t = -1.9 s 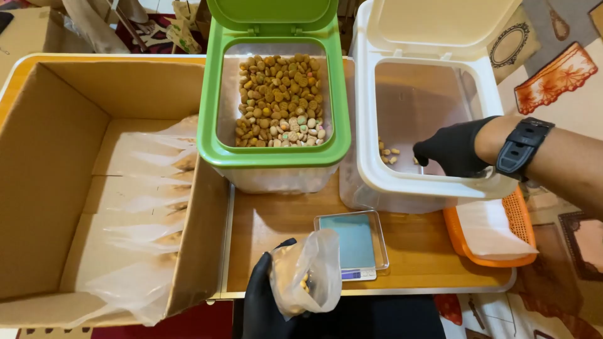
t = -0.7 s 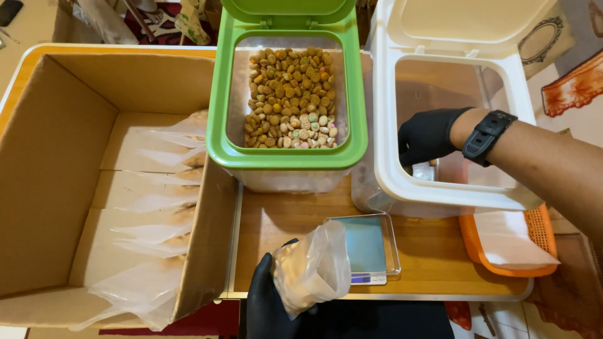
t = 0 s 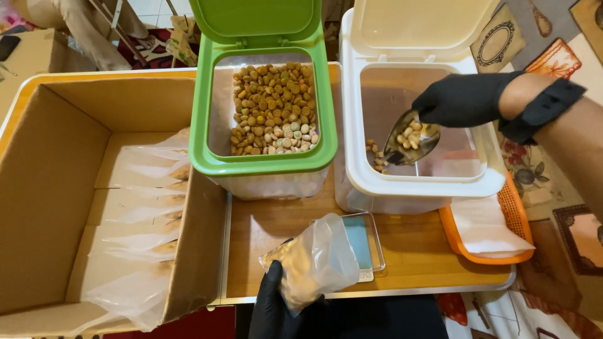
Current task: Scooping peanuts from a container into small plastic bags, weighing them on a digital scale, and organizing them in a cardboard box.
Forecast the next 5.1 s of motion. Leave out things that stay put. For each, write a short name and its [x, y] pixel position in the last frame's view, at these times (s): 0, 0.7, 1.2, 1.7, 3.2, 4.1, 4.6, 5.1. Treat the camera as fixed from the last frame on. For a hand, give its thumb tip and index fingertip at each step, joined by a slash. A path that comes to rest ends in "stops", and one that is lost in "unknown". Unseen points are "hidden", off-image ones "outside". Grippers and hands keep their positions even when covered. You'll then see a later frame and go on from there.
small clear plastic bag of peanuts: [312, 264] [307, 251] [316, 253] [301, 270] [311, 252] [322, 250] [309, 264] [312, 263]
metal scoop: [412, 139] [383, 211] [435, 115] [393, 161] [411, 122] [431, 106] [406, 162] [416, 169]
left hand: [274, 262]/[298, 242] [275, 266]/[285, 232] [273, 255]/[304, 232] [264, 266]/[287, 245] [266, 256]/[291, 233] [278, 251]/[316, 230] [266, 259]/[296, 240] [269, 258]/[302, 240]
right hand: [422, 115]/[416, 118] [412, 176]/[442, 183] [484, 74]/[517, 93] [405, 151]/[406, 150] [419, 99]/[401, 97] [468, 92]/[466, 88] [429, 159]/[405, 148] [424, 176]/[410, 162]

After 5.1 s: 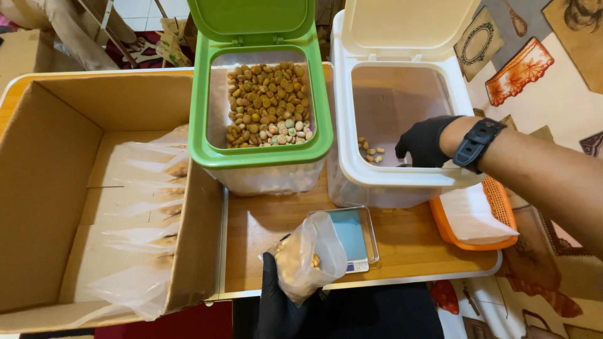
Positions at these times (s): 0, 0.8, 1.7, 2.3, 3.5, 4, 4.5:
small clear plastic bag of peanuts: [307, 258] [339, 278] [353, 238] stops
left hand: [265, 254]/[296, 236] [301, 266]/[322, 256] [315, 243]/[314, 223] [295, 252]/[295, 237] [299, 255]/[297, 236] stops
right hand: [413, 171]/[399, 158] [379, 296]/[369, 238] [388, 221]/[379, 218] [409, 218]/[400, 218] [406, 234]/[396, 219] [409, 232]/[398, 218] [399, 233]/[388, 240]

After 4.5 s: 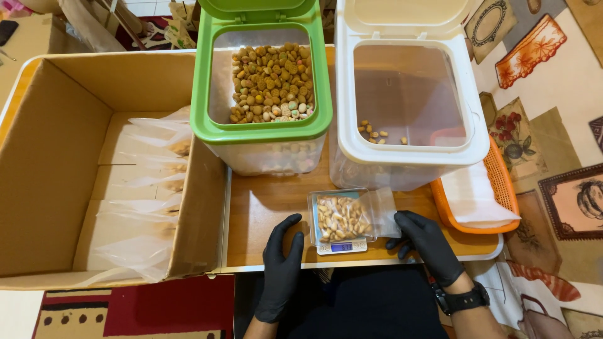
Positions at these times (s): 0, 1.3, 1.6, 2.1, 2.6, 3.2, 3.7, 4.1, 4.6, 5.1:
small clear plastic bag of peanuts: [352, 217] [335, 255] [337, 258] [335, 255] [336, 261] [342, 271] [354, 257] [421, 215] [449, 148] [450, 139]
left hand: [298, 234]/[298, 217] [348, 277]/[336, 240] [346, 278]/[338, 240] [344, 276]/[336, 241] [345, 277]/[335, 244] [347, 289]/[344, 246] [360, 292]/[356, 249] [428, 255]/[419, 229] [408, 167]/[447, 143] [399, 150]/[433, 126]
right hand: [397, 215]/[386, 222] [361, 254]/[357, 242] [366, 259]/[360, 244] [376, 255]/[373, 252] [371, 255]/[364, 238] [359, 297]/[349, 286] [392, 280]/[397, 203] [423, 232]/[421, 220] [473, 168]/[467, 140] [499, 148]/[450, 130]

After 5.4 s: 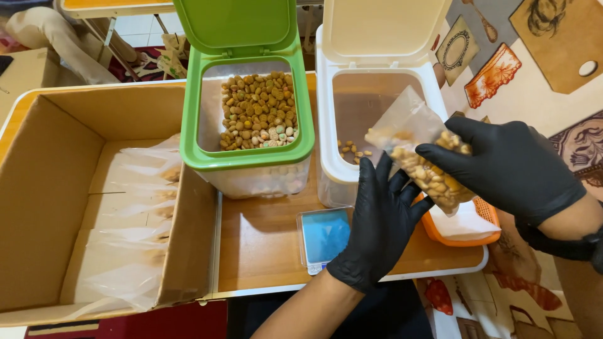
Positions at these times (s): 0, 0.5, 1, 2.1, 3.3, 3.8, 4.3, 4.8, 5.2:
small clear plastic bag of peanuts: [421, 153] [423, 153] [424, 155] [331, 248] [335, 247] [335, 233] stops
left hand: [366, 159]/[406, 136] [363, 156]/[396, 134] [362, 153]/[401, 136] [286, 254]/[306, 235] [310, 246]/[302, 219] [294, 233]/[290, 213] [280, 240]/[282, 225] [284, 245]/[286, 232] [284, 245]/[286, 232]
right hand: [443, 162]/[425, 139] [428, 158]/[444, 138] [426, 155]/[446, 130] [415, 218]/[405, 214] [376, 229]/[372, 226] [368, 218]/[365, 219] [384, 209]/[384, 211] [389, 227]/[382, 223] [390, 229]/[382, 224]

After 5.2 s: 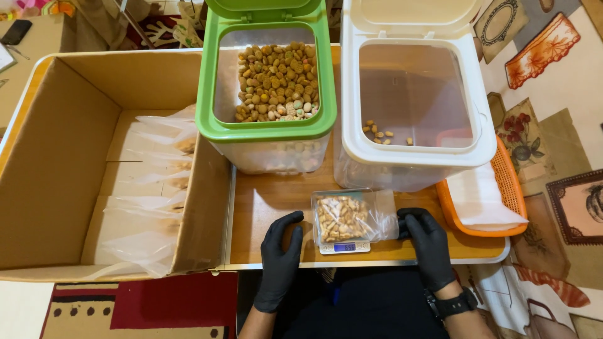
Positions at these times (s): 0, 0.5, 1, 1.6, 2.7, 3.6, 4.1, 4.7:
small clear plastic bag of peanuts: [352, 217] [352, 217] [352, 217] [352, 217] [337, 240] [356, 229] [444, 188] [453, 137]
left hand: [298, 228]/[300, 216] [299, 235]/[299, 218] [299, 238]/[300, 220] [298, 237]/[299, 221] [302, 236]/[338, 216] [319, 230]/[350, 218] [410, 239]/[423, 216] [406, 164]/[427, 135]
right hand: [409, 218]/[400, 213] [414, 222]/[404, 213] [403, 218]/[393, 218] [398, 216]/[389, 218] [349, 242]/[355, 251] [425, 256]/[432, 196] [419, 211]/[438, 192] [451, 152]/[446, 141]

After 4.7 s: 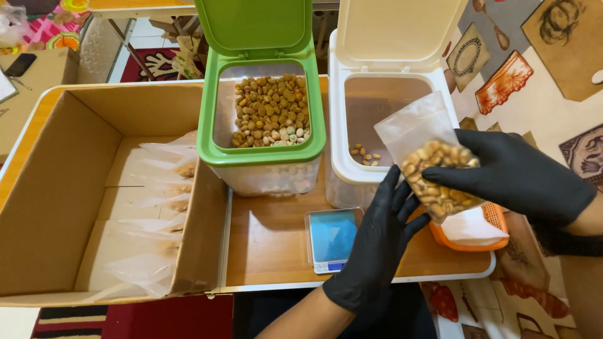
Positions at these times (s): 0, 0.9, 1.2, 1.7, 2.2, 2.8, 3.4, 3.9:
small clear plastic bag of peanuts: [429, 158] [429, 158] [430, 158] [430, 161] [433, 166] [432, 170] [432, 173] [434, 162]
left hand: [388, 183]/[407, 156] [369, 159]/[407, 138] [368, 158]/[406, 139] [367, 158]/[404, 138] [369, 165]/[402, 141] [366, 160]/[398, 140] [359, 159]/[400, 143] [367, 163]/[398, 143]
right hand: [427, 171]/[424, 161] [425, 171]/[447, 126] [426, 170]/[437, 136] [426, 172]/[432, 145] [427, 174]/[421, 156] [428, 180]/[420, 165] [427, 178]/[416, 172] [433, 172]/[429, 164]

